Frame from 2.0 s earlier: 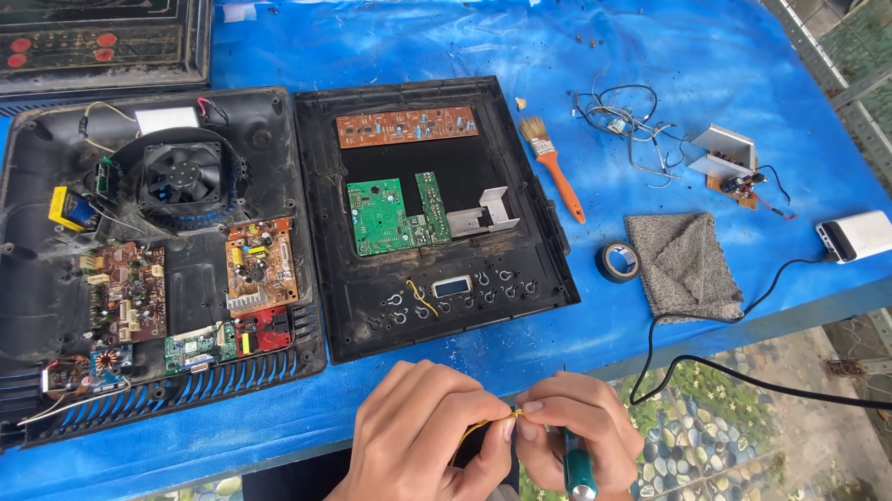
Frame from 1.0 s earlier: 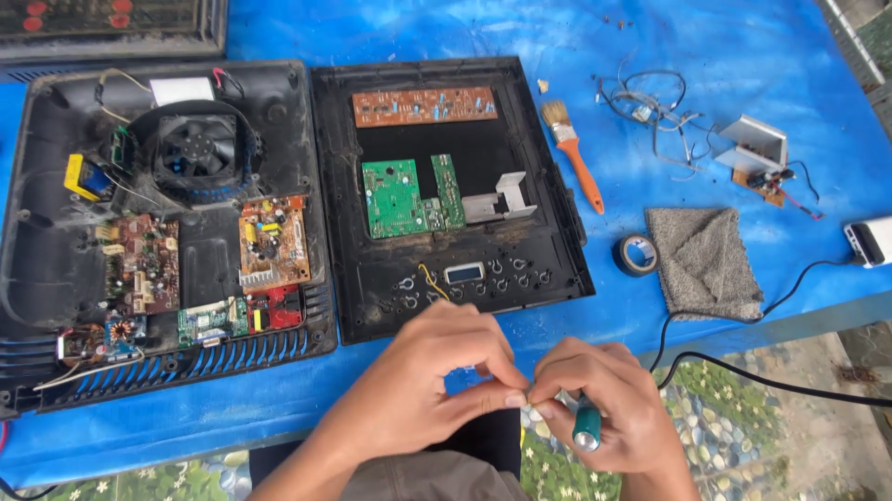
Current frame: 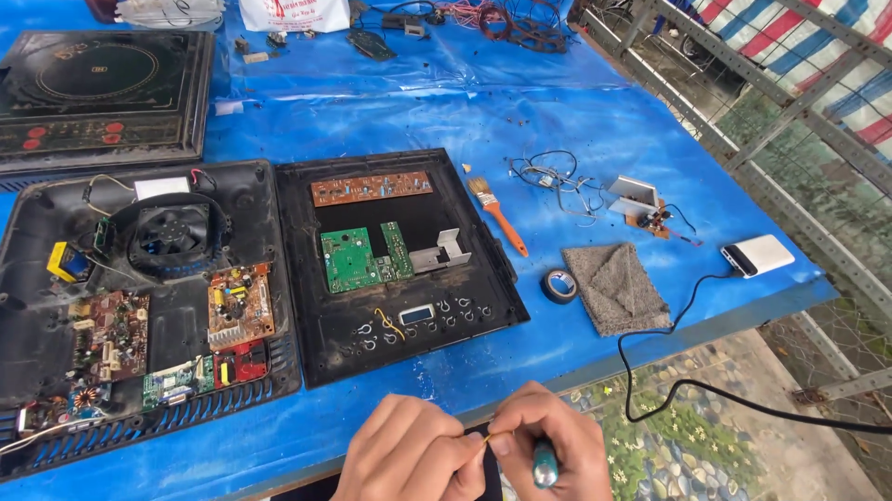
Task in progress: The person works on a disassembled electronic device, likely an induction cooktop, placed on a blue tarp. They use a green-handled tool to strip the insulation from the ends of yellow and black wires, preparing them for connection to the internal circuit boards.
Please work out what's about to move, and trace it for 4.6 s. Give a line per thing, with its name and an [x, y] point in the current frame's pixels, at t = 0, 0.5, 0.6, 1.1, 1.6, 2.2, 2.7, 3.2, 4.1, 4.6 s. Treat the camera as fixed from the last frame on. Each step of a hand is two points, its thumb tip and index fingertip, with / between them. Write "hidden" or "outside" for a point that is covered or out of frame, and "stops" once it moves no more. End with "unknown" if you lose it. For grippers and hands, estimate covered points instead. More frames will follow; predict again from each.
green-handled tool: [545, 462] [524, 459] [520, 443] [489, 415] [490, 417] [516, 373] [501, 373] [491, 355] [489, 347] [480, 354]
short yellow wire: [489, 437] [481, 419] [478, 411] [443, 387] [440, 386] [451, 359] [444, 334] [432, 327] [426, 319] [421, 324]
left hand: [483, 435]/[459, 467] [461, 402]/[435, 443] [453, 398]/[430, 449] [434, 363]/[423, 404] [450, 385]/[437, 375] [440, 350]/[433, 354] [428, 318]/[398, 347] [418, 308]/[386, 336] [412, 306]/[401, 314] [403, 305]/[395, 320]
right hand: [492, 427]/[494, 433] [488, 414]/[488, 420] [484, 406]/[484, 412] [452, 375]/[452, 389] [451, 388]/[443, 396] [465, 359]/[462, 355] [458, 344]/[449, 335] [444, 337]/[438, 327] [443, 336]/[438, 318] [434, 339]/[425, 326]

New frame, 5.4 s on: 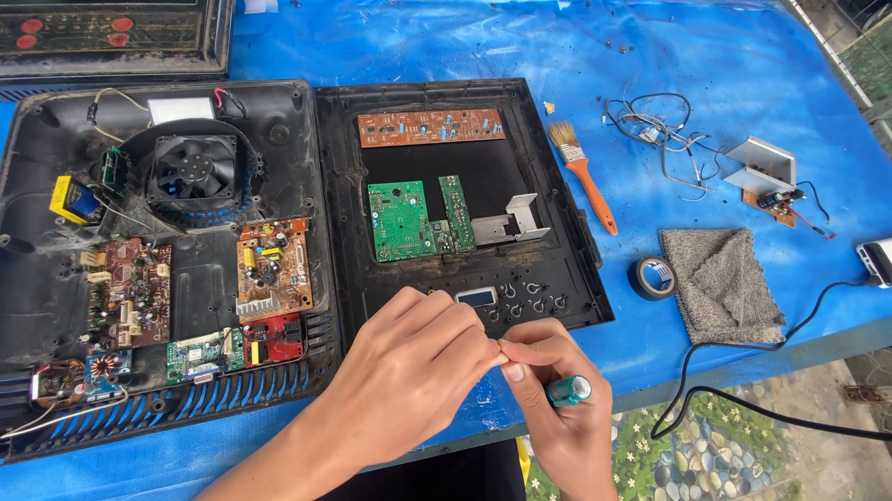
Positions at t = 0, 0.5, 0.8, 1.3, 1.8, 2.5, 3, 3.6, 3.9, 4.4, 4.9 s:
green-handled tool: [567, 391] [590, 401] [595, 412] [585, 427] [584, 438] [588, 437] [588, 437] [583, 437] [579, 438] [569, 441] [567, 441]
short yellow wire: [503, 355] [513, 365] [516, 376] [520, 371] [520, 378] [522, 379] [524, 383] [523, 386] [524, 389] stops
left hand: [495, 340]/[464, 366] [502, 359]/[486, 358] [514, 372]/[492, 370] [508, 363]/[482, 376] [514, 369]/[481, 385] [512, 369]/[481, 385] [514, 375]/[479, 393] [516, 382]/[493, 385] [514, 381]/[490, 388] [521, 389]/[495, 389] [519, 388]/[486, 393]
right hand: [513, 365]/[498, 354] [519, 372]/[522, 365] [529, 374]/[521, 370] [523, 377]/[528, 364] [524, 386]/[529, 367] [523, 387]/[531, 372] [526, 391]/[543, 370] [529, 391]/[532, 377] [530, 395]/[533, 380] [529, 395]/[537, 389] [529, 395]/[534, 388]

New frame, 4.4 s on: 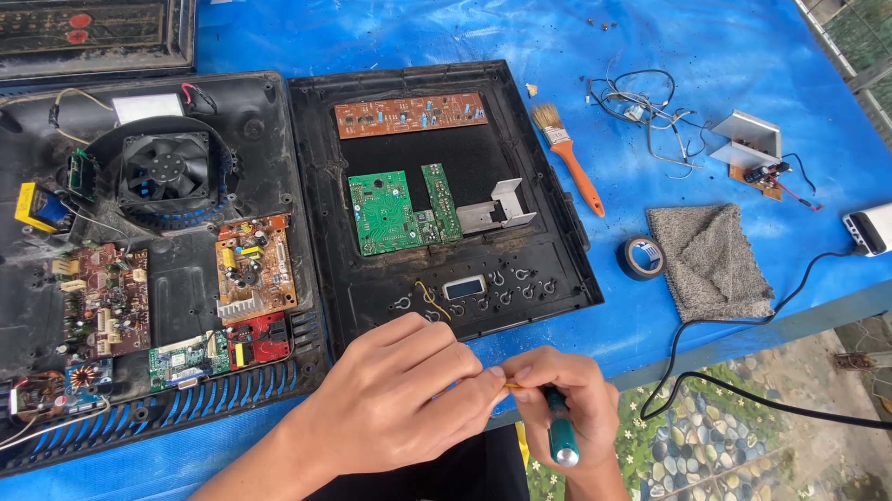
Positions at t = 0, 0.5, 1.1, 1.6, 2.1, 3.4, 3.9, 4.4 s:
left hand: [506, 381]/[480, 383] [505, 380]/[472, 386] [505, 380]/[468, 392] [500, 378]/[472, 390] [501, 384]/[477, 386] [500, 379]/[466, 397] stops

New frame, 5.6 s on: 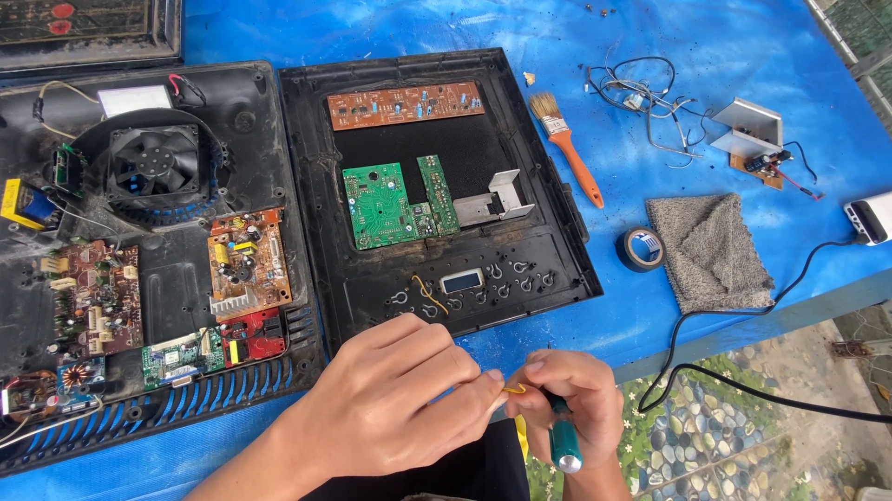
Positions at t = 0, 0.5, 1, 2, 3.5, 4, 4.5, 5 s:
green-handled tool: [563, 434] [563, 435] [564, 434] [562, 435] [564, 434] [563, 433] [564, 435] [553, 409]
right hand: [518, 392]/[534, 374] [523, 393]/[525, 380] [520, 393]/[551, 377] [521, 394]/[533, 383] [523, 390]/[552, 371] [522, 394]/[544, 372] [520, 395]/[535, 380] [518, 368]/[511, 366]

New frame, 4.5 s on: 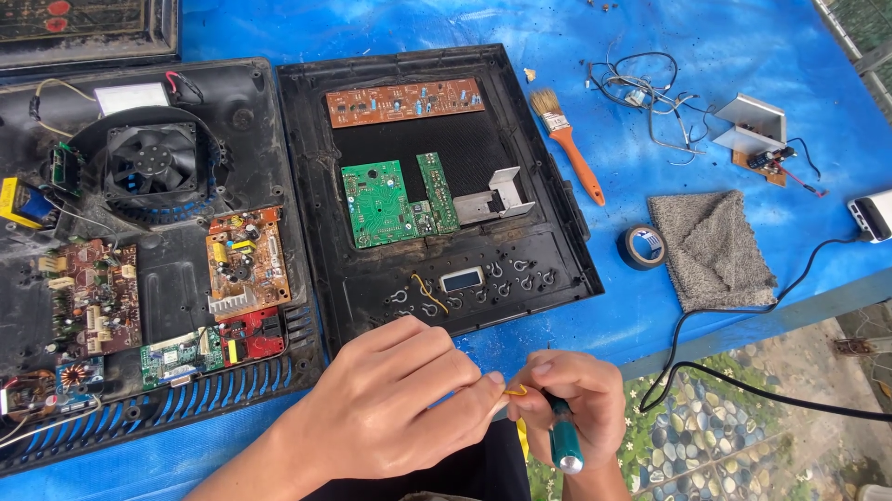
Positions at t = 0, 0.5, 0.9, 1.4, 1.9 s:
green-handled tool: [564, 436] [554, 409] hidden hidden hidden
short yellow wire: [514, 391] [506, 377] [501, 363] [507, 365] [505, 354]
left hand: [501, 379]/[463, 401] [495, 385]/[453, 407] [481, 366]/[444, 401] [489, 373]/[453, 403] [490, 388]/[456, 399]
right hand: [520, 396]/[536, 380] [518, 368]/[512, 366] [518, 346]/[512, 335] [525, 347]/[516, 337] [527, 337]/[519, 331]

